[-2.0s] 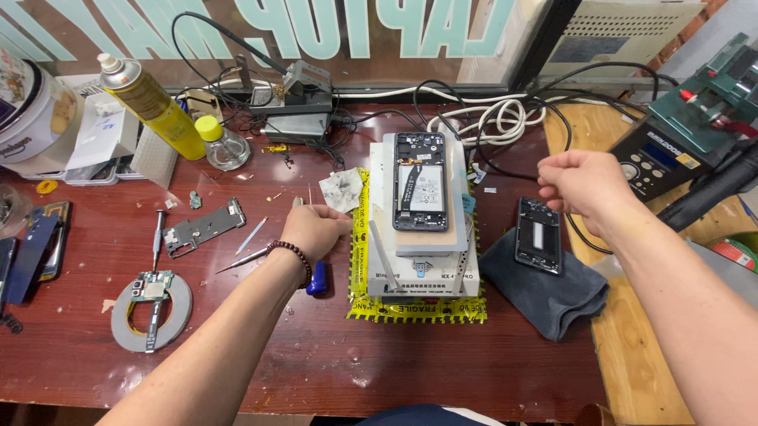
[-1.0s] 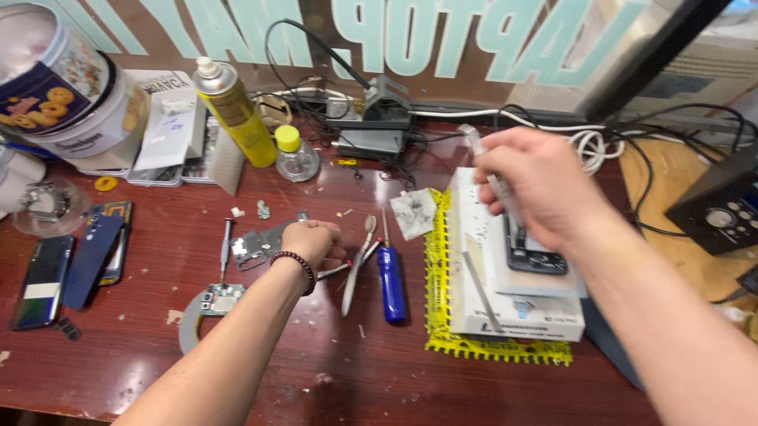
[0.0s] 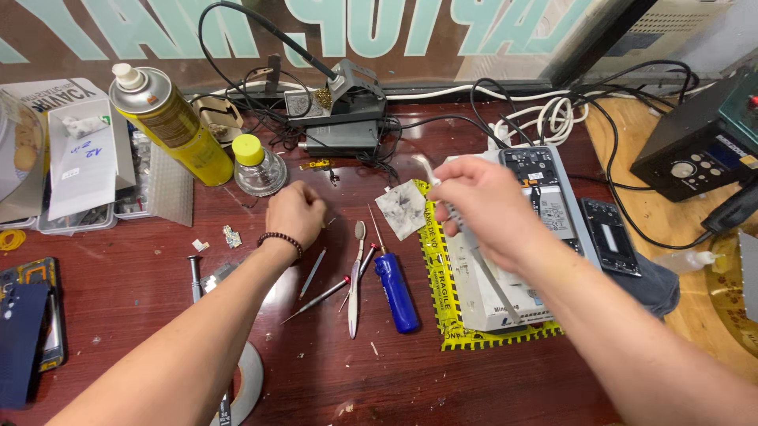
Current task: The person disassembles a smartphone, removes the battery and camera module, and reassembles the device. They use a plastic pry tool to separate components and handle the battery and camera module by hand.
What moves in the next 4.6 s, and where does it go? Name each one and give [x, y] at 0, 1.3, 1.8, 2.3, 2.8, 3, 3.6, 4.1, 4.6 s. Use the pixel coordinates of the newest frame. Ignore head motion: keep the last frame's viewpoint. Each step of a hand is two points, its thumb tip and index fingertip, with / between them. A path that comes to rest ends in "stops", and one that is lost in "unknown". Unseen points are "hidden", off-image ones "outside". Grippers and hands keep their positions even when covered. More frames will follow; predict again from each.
opened black smartphone chassis: [541, 201] [541, 201] [541, 201] [541, 201] [516, 202] [522, 201] [522, 181] [511, 181] [484, 189]
curved metal tweezers: [448, 208] [522, 201] [515, 212] [515, 223] [511, 217] [510, 216] [525, 227] stops
white phone battery: [550, 209] [550, 209] [550, 209] [550, 209] [518, 209] [526, 208] [524, 199] [513, 199] [486, 196]
left hand: [316, 204]/[313, 204] [479, 178]/[478, 173] [473, 194]/[472, 190] [464, 215]/[449, 206] [444, 214]/[433, 216] [451, 207]/[439, 212] [451, 210]/[447, 205] [448, 213]/[444, 210] [442, 210]/[435, 209]
right hand: [434, 191]/[433, 182] [525, 195]/[508, 190] [515, 212]/[499, 207] [516, 227]/[504, 221] [511, 216]/[499, 211] [511, 215]/[498, 210] [521, 233]/[510, 224] [526, 237]/[516, 227] [524, 229]/[516, 221]

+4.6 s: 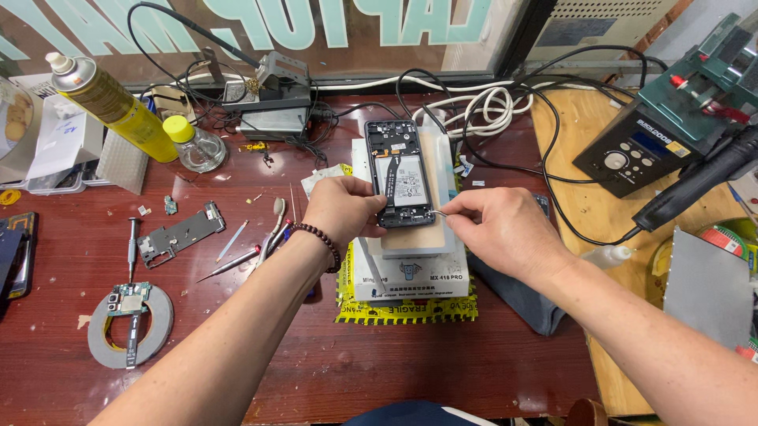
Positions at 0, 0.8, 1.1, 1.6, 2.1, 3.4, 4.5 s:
curved metal tweezers: [452, 217] [452, 217] [451, 218] [451, 218] [452, 216] [451, 197] [434, 179]
left hand: [384, 198]/[380, 198] [412, 226]/[416, 208] [412, 227]/[416, 210] [413, 229]/[414, 217] [407, 222]/[407, 205] [386, 214]/[384, 212] [393, 167]/[394, 161]
right hand: [451, 217]/[448, 210] [450, 222]/[447, 210] [448, 225]/[445, 215] [447, 225]/[444, 215] [449, 222]/[443, 214] [451, 205]/[445, 194] [434, 184]/[423, 171]

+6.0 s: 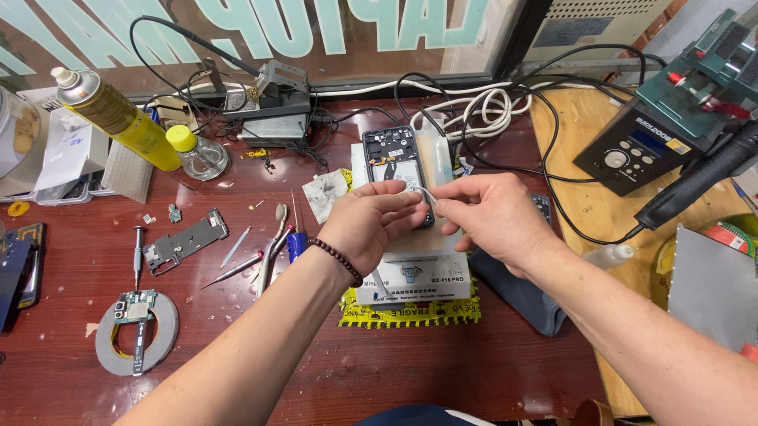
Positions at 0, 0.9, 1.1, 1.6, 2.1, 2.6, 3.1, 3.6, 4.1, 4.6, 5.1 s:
opened black smartphone chassis: [398, 176] [397, 177] [397, 177] [397, 177] [397, 177] [396, 177] [396, 177] [399, 177] [400, 177] [402, 175] [400, 160]
curved metal tweezers: [438, 204] [449, 229] [449, 229] [450, 230] [456, 231] [459, 226] [477, 222] [454, 206] [448, 181] [478, 202] [491, 137]
translucent plastic sheet: [413, 195] [413, 195] [413, 195] [413, 195] [413, 195] [413, 195] [413, 195] [413, 195] [413, 195] [415, 192] [411, 176]
left hand: [404, 196]/[401, 184] [417, 236]/[412, 213] [419, 236]/[414, 215] [419, 234]/[418, 217] [418, 234]/[419, 222] [416, 230]/[419, 221] [415, 231]/[409, 219] [423, 231]/[409, 211] [407, 202]/[390, 173] [425, 229]/[395, 169] [422, 212]/[391, 154]
right hand: [438, 206]/[430, 197] [450, 233]/[442, 224] [449, 234]/[441, 224] [449, 235]/[441, 224] [456, 235]/[447, 222] [456, 230]/[450, 215] [459, 206]/[457, 182] [449, 213]/[442, 189] [448, 185]/[441, 161] [467, 174]/[464, 161] [482, 136]/[473, 136]

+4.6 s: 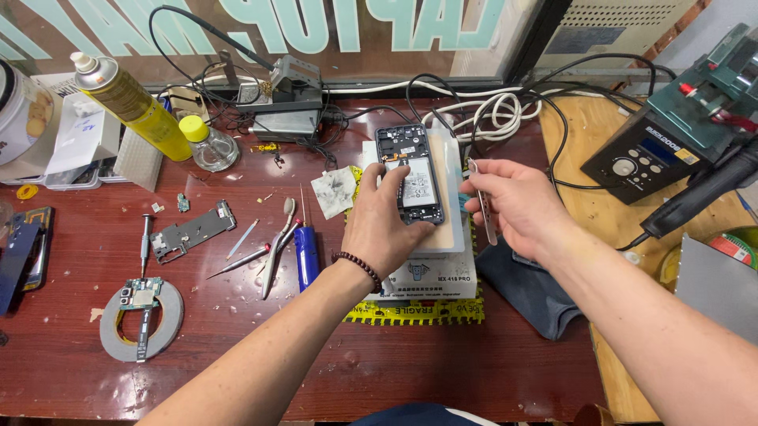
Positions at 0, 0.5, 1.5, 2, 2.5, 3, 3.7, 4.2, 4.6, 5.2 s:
opened black smartphone chassis: [410, 175] [408, 160] stops
curved metal tweezers: [483, 205] [499, 141] [484, 173] [479, 176] [475, 178] [475, 179] [477, 181] [478, 179] [505, 152] [466, 155]
white phone battery: [413, 182] [412, 167] [409, 165] [409, 164] [410, 163] [410, 164] stops
translucent plastic sheet: [422, 192] [419, 177] stops
left hand: [430, 230]/[403, 169] [428, 213]/[399, 154] [431, 208]/[393, 149] [432, 208]/[393, 150] [433, 208]/[393, 150] [433, 207]/[394, 150] [432, 207]/[392, 148] [431, 208]/[391, 151] [386, 177]/[362, 156] [388, 177]/[379, 167]
right hand: [474, 177]/[471, 164] [491, 139]/[481, 139] [453, 180]/[450, 174] [445, 184]/[443, 176] [443, 188]/[441, 181] [443, 187]/[441, 180] [444, 186]/[444, 182] [445, 185]/[444, 182] [479, 170]/[467, 164] [466, 145]/[450, 157]

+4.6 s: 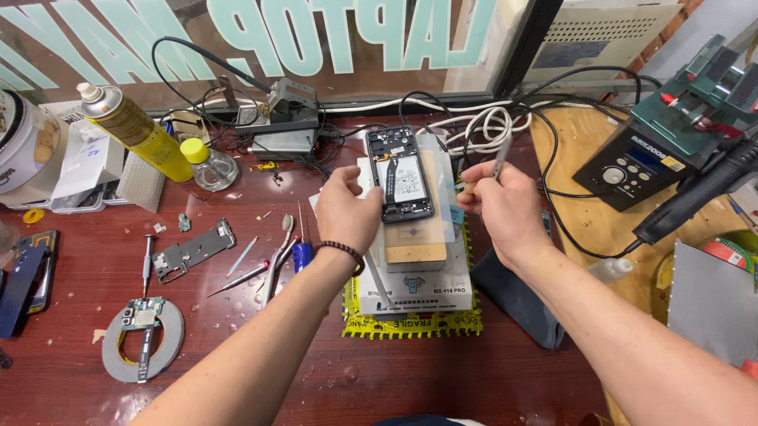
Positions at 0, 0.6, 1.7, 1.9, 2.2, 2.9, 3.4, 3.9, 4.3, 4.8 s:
curved metal tweezers: [499, 163] [460, 167] [452, 186] [451, 187] [454, 183] [477, 142] [340, 169] [318, 226] [327, 231] [387, 264]
white phone battery: [402, 180] [402, 181] [402, 180] [402, 180] [402, 177] [421, 159] [256, 187] [122, 271] [133, 278] [93, 278]
left hand: [383, 191]/[359, 171] [385, 191]/[376, 181] [392, 201]/[373, 168] [395, 213]/[372, 173] [398, 206]/[374, 164] [419, 196]/[369, 154] [269, 190]/[272, 180] [132, 267]/[126, 259] [144, 284]/[127, 277] [303, 271]/[304, 267]
right hand: [473, 182]/[462, 176] [459, 158]/[445, 169] [441, 190]/[431, 188] [444, 189]/[433, 187] [447, 185]/[435, 182] [438, 157]/[440, 148] [353, 176]/[348, 190] [334, 207]/[332, 204] [342, 213]/[345, 207] [390, 240]/[394, 233]

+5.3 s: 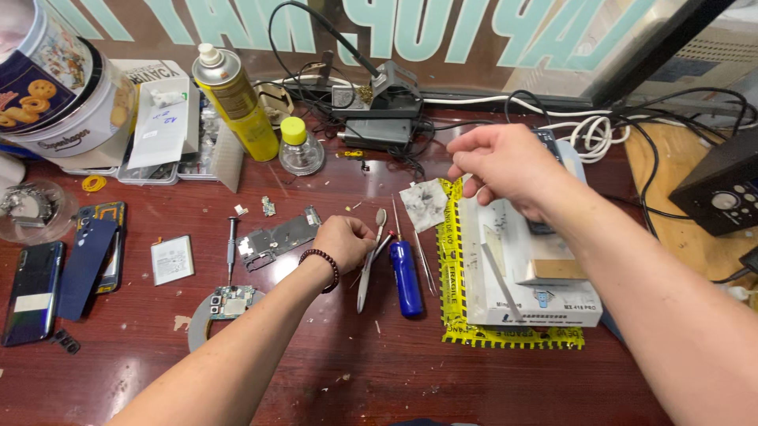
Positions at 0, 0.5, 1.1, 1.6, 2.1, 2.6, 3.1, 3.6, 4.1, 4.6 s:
flat metal pry tool: [500, 280] [494, 280] [650, 220] [695, 163] [671, 180] [663, 193] [666, 174] [674, 186] [642, 191] [642, 194]
left hand: [373, 245]/[369, 244] [461, 252]/[441, 256] [484, 161]/[469, 171] [485, 204]/[471, 198] [470, 221]/[479, 225] [497, 208]/[496, 194] [502, 211]/[499, 185] [508, 206]/[508, 198] [502, 210]/[503, 189] [513, 217]/[509, 193]
right hand: [462, 161]/[451, 153] [563, 155]/[554, 154] [498, 214]/[495, 211] [590, 163]/[581, 159] [557, 181]/[549, 179] [545, 198]/[543, 197] [561, 176]/[551, 177] [553, 187]/[540, 187] [549, 192]/[548, 190] [559, 199]/[555, 199]

